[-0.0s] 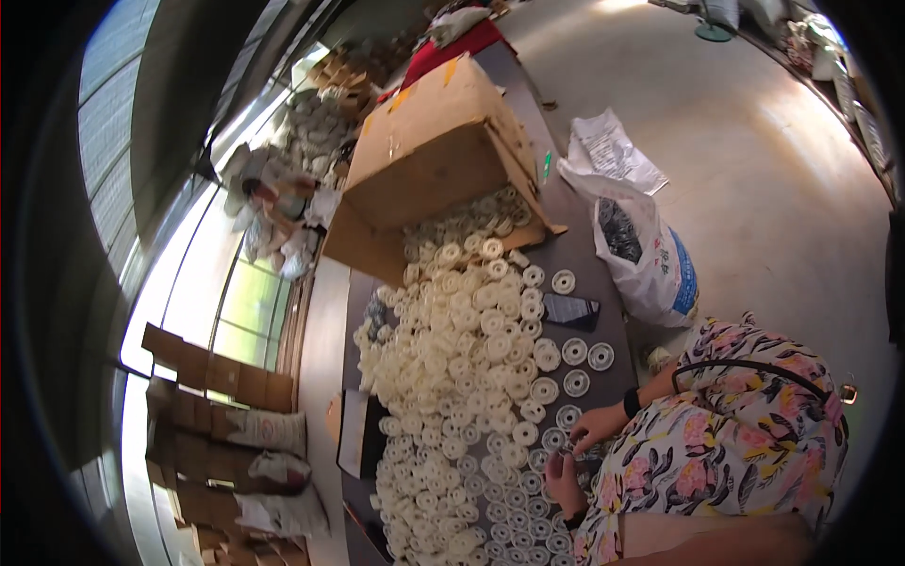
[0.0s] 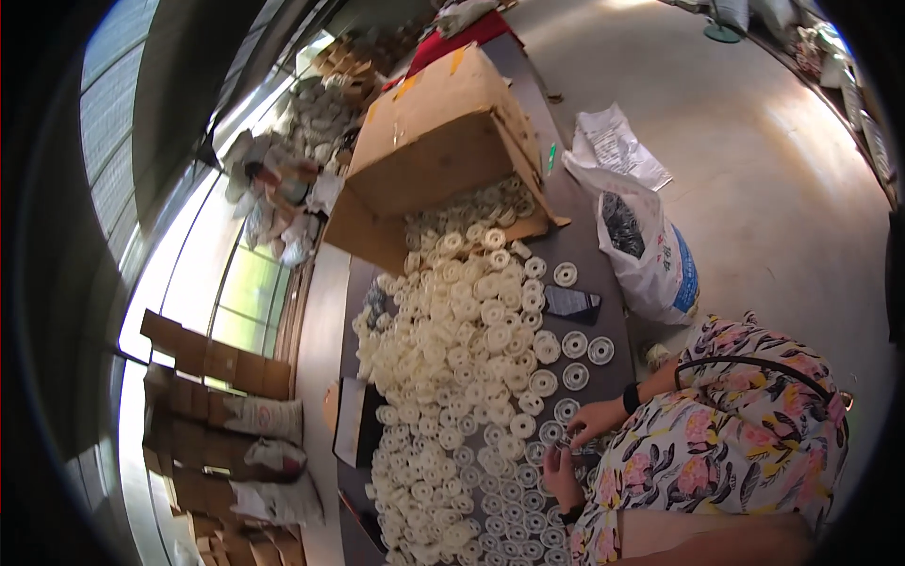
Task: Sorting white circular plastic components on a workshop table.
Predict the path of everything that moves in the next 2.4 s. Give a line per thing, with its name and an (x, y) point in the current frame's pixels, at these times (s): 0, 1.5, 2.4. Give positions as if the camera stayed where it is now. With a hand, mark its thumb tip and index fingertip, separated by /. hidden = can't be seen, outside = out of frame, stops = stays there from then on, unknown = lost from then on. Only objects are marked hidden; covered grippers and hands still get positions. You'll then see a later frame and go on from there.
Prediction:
left hand: (561, 459)/(553, 453) (497, 452)/(488, 457) (516, 457)/(491, 461)
right hand: (570, 451)/(573, 442) (580, 389)/(580, 387) (575, 404)/(575, 403)

